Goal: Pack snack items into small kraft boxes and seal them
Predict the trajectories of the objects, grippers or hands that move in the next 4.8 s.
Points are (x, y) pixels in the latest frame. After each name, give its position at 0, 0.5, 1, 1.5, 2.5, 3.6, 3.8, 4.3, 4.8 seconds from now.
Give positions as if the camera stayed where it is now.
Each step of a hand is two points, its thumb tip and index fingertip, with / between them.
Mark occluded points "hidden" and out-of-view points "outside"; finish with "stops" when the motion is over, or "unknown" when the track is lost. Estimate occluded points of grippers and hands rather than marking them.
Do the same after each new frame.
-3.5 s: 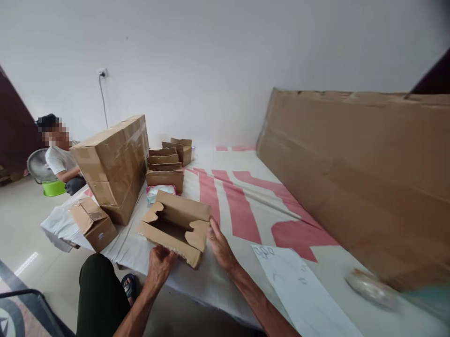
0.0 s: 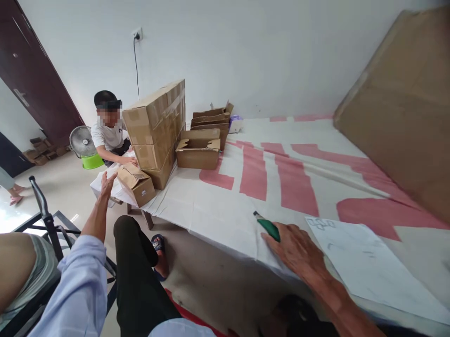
small kraft box with torn flaps: (136, 184) (162, 196) (184, 205) (197, 209) (201, 215) (203, 218) (204, 218) stops
strip of clear tape: hidden hidden hidden hidden (187, 219) (199, 232) (200, 231) (204, 229) (204, 228)
left hand: (116, 172)/(110, 172) (145, 191)/(139, 190) (168, 207)/(161, 189) (176, 216)/(170, 187) (197, 236)/(176, 201) (216, 245)/(190, 204) (215, 244)/(190, 204) (217, 247)/(194, 204) (216, 247)/(195, 205)
right hand: (266, 233)/(269, 229) (273, 234)/(272, 229) (273, 235)/(272, 226) (240, 209)/(238, 198) (264, 211)/(260, 202) (198, 221)/(202, 224) (201, 223)/(202, 224) (207, 226)/(209, 227) (206, 225)/(210, 228)

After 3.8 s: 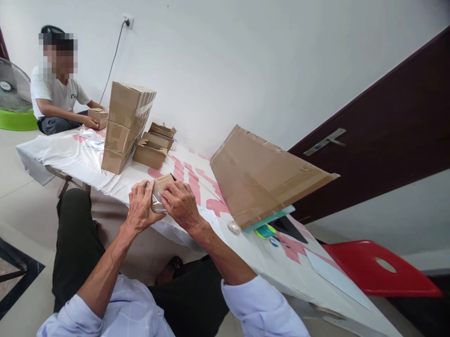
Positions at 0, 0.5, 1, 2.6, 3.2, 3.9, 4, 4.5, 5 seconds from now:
left hand: (164, 212)/(156, 181) (164, 214)/(158, 181) (164, 214)/(159, 182) (163, 215)/(160, 183) (160, 220)/(157, 187) (162, 220)/(160, 188) stops

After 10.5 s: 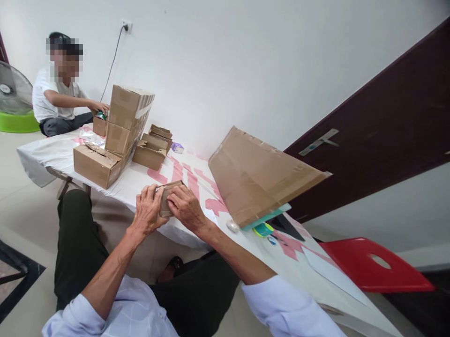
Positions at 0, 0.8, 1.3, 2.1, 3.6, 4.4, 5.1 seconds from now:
small kraft box with torn flaps: (169, 198) (170, 199) (171, 199) (164, 192) (150, 182) stops
strip of clear tape: (168, 200) (165, 198) (169, 199) (215, 189) (214, 205) (210, 203) (211, 206)
left hand: (162, 215)/(164, 189) (164, 215)/(165, 189) (163, 216)/(166, 189) (153, 207)/(154, 180) (141, 195)/(129, 170) (143, 196)/(133, 170) unknown
right hand: (169, 199)/(166, 203) (168, 197)/(163, 198) (169, 198)/(167, 203) (215, 187)/(213, 191) (214, 205)/(215, 207) (212, 205)/(212, 206) (212, 206)/(210, 208)

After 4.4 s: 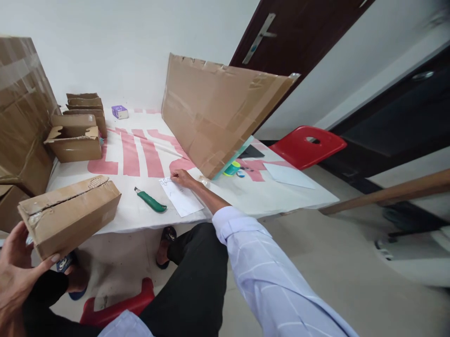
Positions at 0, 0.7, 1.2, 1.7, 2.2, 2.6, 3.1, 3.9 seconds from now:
small kraft box with torn flaps: (70, 215) (79, 213) (84, 212) (80, 214) (81, 216) (82, 217) (80, 217) (77, 215)
green utility knife: (150, 200) (150, 200) (150, 200) (148, 202) (146, 204) (136, 182) (142, 188) (146, 199)
right hand: (173, 179)/(174, 181) (174, 180)/(173, 182) (175, 183)/(173, 185) (125, 194)/(120, 191) (145, 205)/(146, 202) (135, 187)/(131, 184) (138, 186)/(140, 185) (77, 222)/(74, 222)

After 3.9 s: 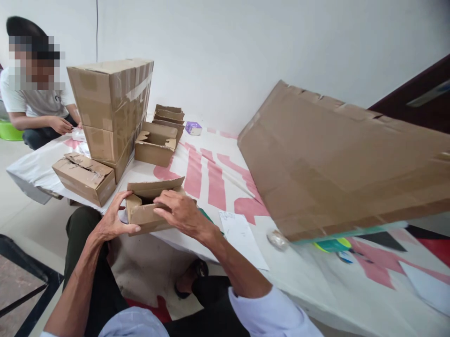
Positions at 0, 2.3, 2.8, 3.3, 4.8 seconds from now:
small kraft box with torn flaps: (156, 206) (165, 213) stops
blue printed snack packet: hidden (169, 177) (163, 168) (177, 172) (171, 145)
right hand: (154, 211)/(151, 210) (197, 158)/(195, 168) (211, 166)/(197, 166) (202, 174)/(204, 152) (194, 146)/(187, 146)

